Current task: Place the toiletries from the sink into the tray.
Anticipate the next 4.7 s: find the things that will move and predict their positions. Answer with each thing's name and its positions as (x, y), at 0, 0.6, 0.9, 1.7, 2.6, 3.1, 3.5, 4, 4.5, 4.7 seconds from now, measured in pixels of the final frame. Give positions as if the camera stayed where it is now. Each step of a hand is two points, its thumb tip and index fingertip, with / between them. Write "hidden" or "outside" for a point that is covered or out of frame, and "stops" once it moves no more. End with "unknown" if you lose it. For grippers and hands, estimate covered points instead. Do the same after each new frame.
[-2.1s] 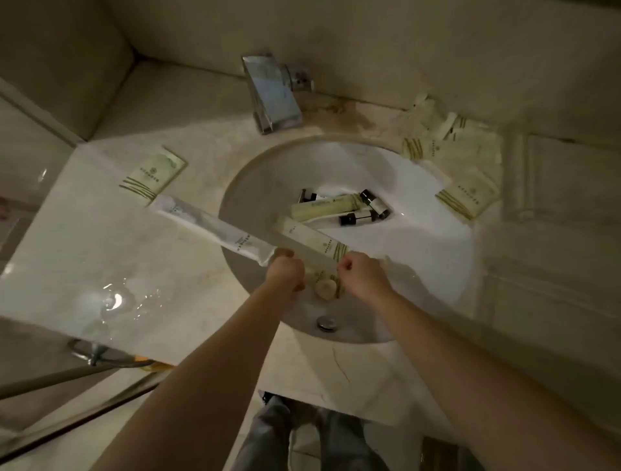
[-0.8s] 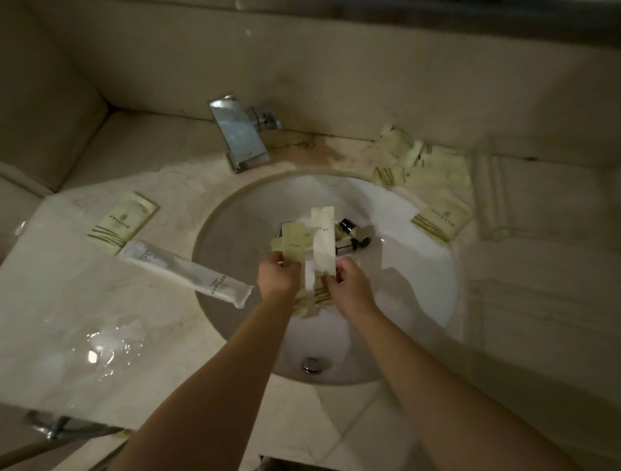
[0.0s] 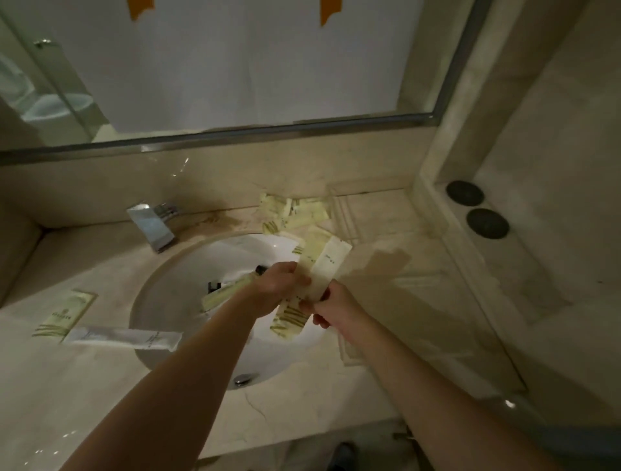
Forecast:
long cream striped packet: (325, 272) (410, 280) (412, 298) (378, 296) (216, 371) stops
long yellow striped packet: (301, 282) (376, 277) (362, 267) (350, 272) (400, 307) (381, 315) (206, 398) stops
clear plastic tray: (403, 319) (403, 319) (403, 319) (403, 319) (403, 319) (403, 319) (392, 322) (348, 336) (281, 356) (257, 371)
left hand: (308, 282)/(313, 282) (371, 268)/(374, 264) (356, 258)/(359, 255) (346, 268)/(351, 262) (381, 292)/(385, 281) (339, 299)/(325, 292) (331, 301)/(330, 299) (287, 303)/(287, 304) (214, 333)/(210, 332) (179, 356)/(175, 354)
right hand: (301, 307)/(304, 294) (407, 280)/(405, 276) (422, 295)/(417, 292) (392, 297)/(391, 295) (418, 309)/(414, 296) (398, 313)/(406, 315) (401, 312)/(431, 312) (407, 303)/(418, 300) (345, 317)/(345, 311) (318, 332)/(319, 330)

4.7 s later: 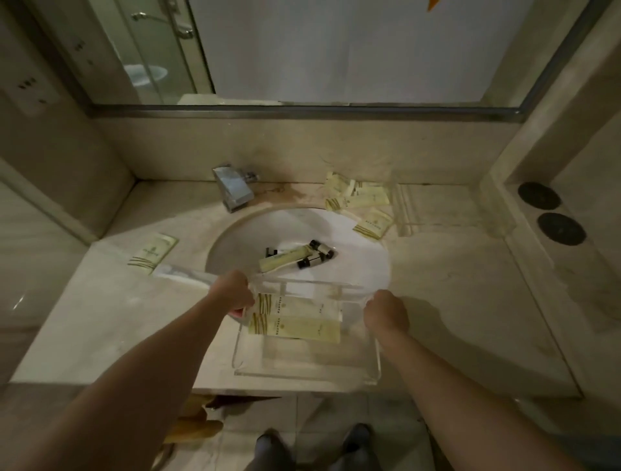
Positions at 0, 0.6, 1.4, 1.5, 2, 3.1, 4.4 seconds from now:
clear plastic tray: (307, 332) (292, 353) stops
long yellow striped packet: (284, 258) (284, 258) (284, 258) (284, 258) (293, 253) (296, 236) (247, 272)
long yellow striped packet: (357, 201) (357, 201) (357, 201) (357, 201) (355, 205) (343, 210) (299, 252)
left hand: (252, 301)/(248, 299) (225, 327)/(221, 321) (290, 235)/(287, 235) (293, 232)/(291, 232) (276, 252)/(278, 247) (289, 249)/(288, 248) (249, 262)/(254, 254)
right hand: (376, 304)/(375, 303) (354, 320)/(354, 321) (359, 241)/(358, 246) (356, 233)/(354, 236) (327, 216)/(333, 201) (327, 225)/(356, 211) (283, 290)/(291, 275)

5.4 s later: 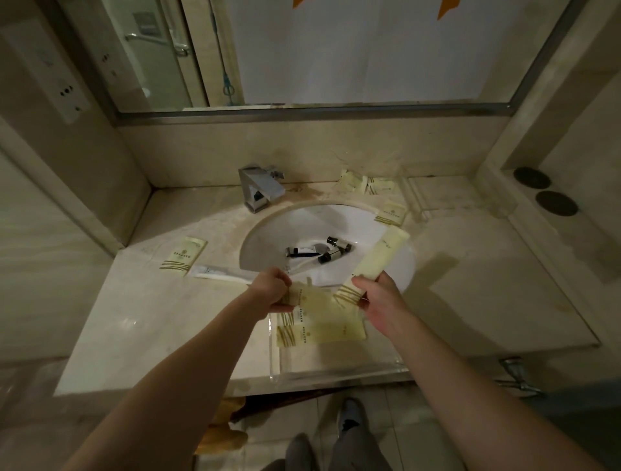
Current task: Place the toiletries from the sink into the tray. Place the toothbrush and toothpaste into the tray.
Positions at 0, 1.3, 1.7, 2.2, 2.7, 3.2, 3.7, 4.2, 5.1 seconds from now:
long yellow striped packet: (318, 303) (322, 326) stops
long yellow striped packet: (374, 264) (359, 284) (329, 315) (326, 315) stops
white wrapped toothbrush: (236, 275) (236, 275) (236, 275) (236, 275) (236, 275) (236, 275) (234, 274) (245, 273) (251, 252)
white wrapped toothbrush: (307, 263) (307, 263) (307, 263) (307, 263) (307, 263) (307, 263) (307, 263) (303, 270) (313, 222)
left hand: (280, 289)/(290, 285) (319, 298)/(320, 297) (291, 313)/(300, 310) (289, 318)/(292, 319) (295, 304)/(295, 301) (261, 276)/(264, 259) (259, 265)/(264, 258) (269, 266)/(265, 250) (263, 222)/(262, 228)
right hand: (350, 280)/(352, 271) (336, 300)/(337, 295) (357, 305)/(364, 300) (353, 326)/(359, 318) (355, 308)/(361, 305) (335, 273)/(334, 270) (307, 262)/(305, 254) (303, 275)/(298, 268) (309, 217)/(314, 204)

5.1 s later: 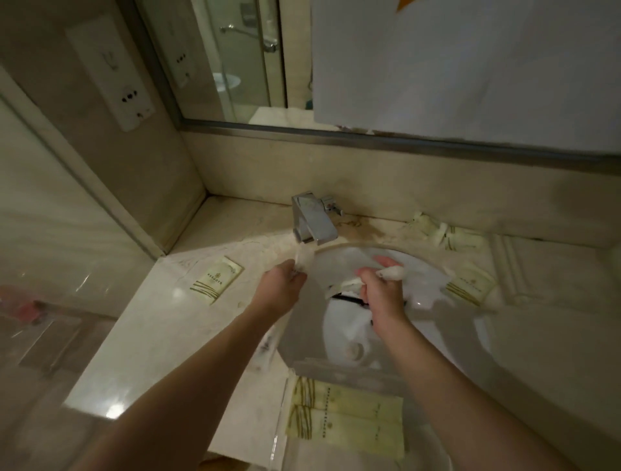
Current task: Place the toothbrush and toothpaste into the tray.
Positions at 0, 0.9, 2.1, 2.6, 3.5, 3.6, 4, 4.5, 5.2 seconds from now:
white wrapped toothbrush: (281, 306) (305, 335) (321, 341) (374, 399) (357, 403) (358, 398) (363, 406) stops
white wrapped toothbrush: (365, 282) (421, 325) (445, 349) (513, 387) (406, 421) (385, 424) (359, 434) (361, 431) (357, 445)
left hand: (303, 273)/(301, 278) (334, 301)/(342, 299) (360, 333)/(353, 327) (402, 414)/(396, 399) (328, 351)/(340, 367) (328, 364)/(333, 380) (311, 401)/(315, 398) (312, 402)/(311, 378) (381, 329)/(371, 325)
right hand: (361, 275)/(371, 259) (444, 319)/(440, 320) (472, 334)/(469, 334) (529, 372)/(533, 371) (429, 403)/(433, 401) (411, 408)/(412, 405) (392, 424)/(390, 431) (393, 418)/(397, 429) (442, 363)/(446, 365)

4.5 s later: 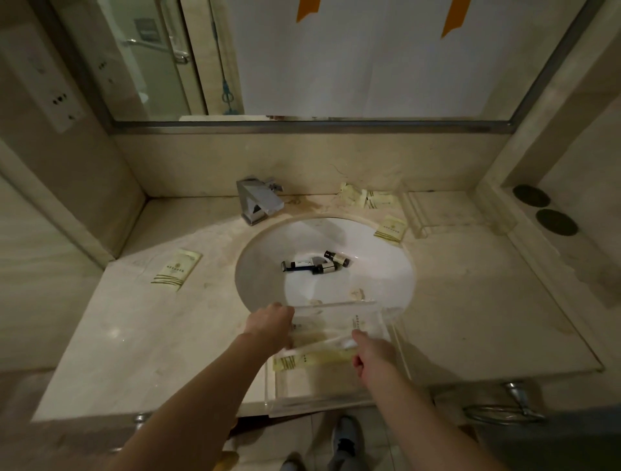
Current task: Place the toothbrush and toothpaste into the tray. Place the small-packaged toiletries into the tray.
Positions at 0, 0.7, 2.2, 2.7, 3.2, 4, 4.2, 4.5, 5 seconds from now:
small yellow striped sachet: (391, 230) (391, 230) (387, 218) (364, 217) (336, 242) (357, 288) (357, 308) (355, 342) (357, 375)
small yellow striped sachet: (349, 193) (349, 193) (357, 192) (349, 217) (322, 251) (304, 298) (302, 333) (298, 374) (303, 384)
left hand: (290, 340)/(284, 323) (332, 268)/(323, 267) (352, 201)/(351, 199) (344, 229)/(344, 217) (330, 258)/(332, 252) (306, 294)/(310, 287) (300, 323)/(314, 323) (296, 358)/(308, 349) (301, 366)/(309, 352)
right hand: (354, 333)/(358, 343) (379, 279)/(382, 280) (386, 228)/(390, 221) (360, 227)/(365, 228) (338, 251)/(338, 252) (365, 283)/(368, 282) (368, 298)/(368, 294) (366, 329)/(365, 323) (367, 367)/(364, 358)

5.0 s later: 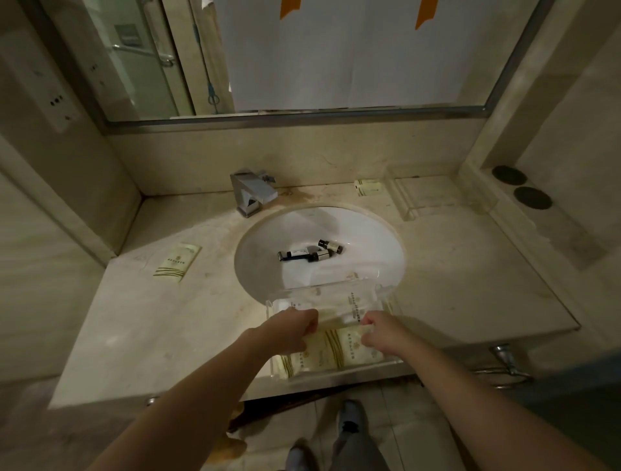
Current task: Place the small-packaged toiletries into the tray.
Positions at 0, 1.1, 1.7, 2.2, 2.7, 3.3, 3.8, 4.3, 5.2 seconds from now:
small yellow striped sachet: (178, 261) (178, 261) (178, 261) (178, 261) (177, 264) (215, 240) (244, 240) (275, 240) (287, 249)
small yellow striped sachet: (369, 186) (369, 186) (369, 186) (369, 186) (369, 186) (367, 185) (362, 194) (342, 202) (332, 232)
left hand: (302, 340)/(309, 327) (288, 368)/(296, 348) (290, 292)/(284, 289) (221, 259)/(211, 251) (208, 257)/(197, 250) (221, 235)/(214, 232) (247, 214)/(242, 213) (273, 228)/(276, 218) (283, 241)/(287, 241)
right hand: (364, 338)/(361, 329) (349, 353)/(350, 334) (340, 296)/(342, 295) (336, 253)/(335, 248) (344, 222)/(345, 210) (346, 206)/(349, 193) (357, 210)/(356, 193) (350, 202)/(343, 203) (337, 234)/(340, 228)

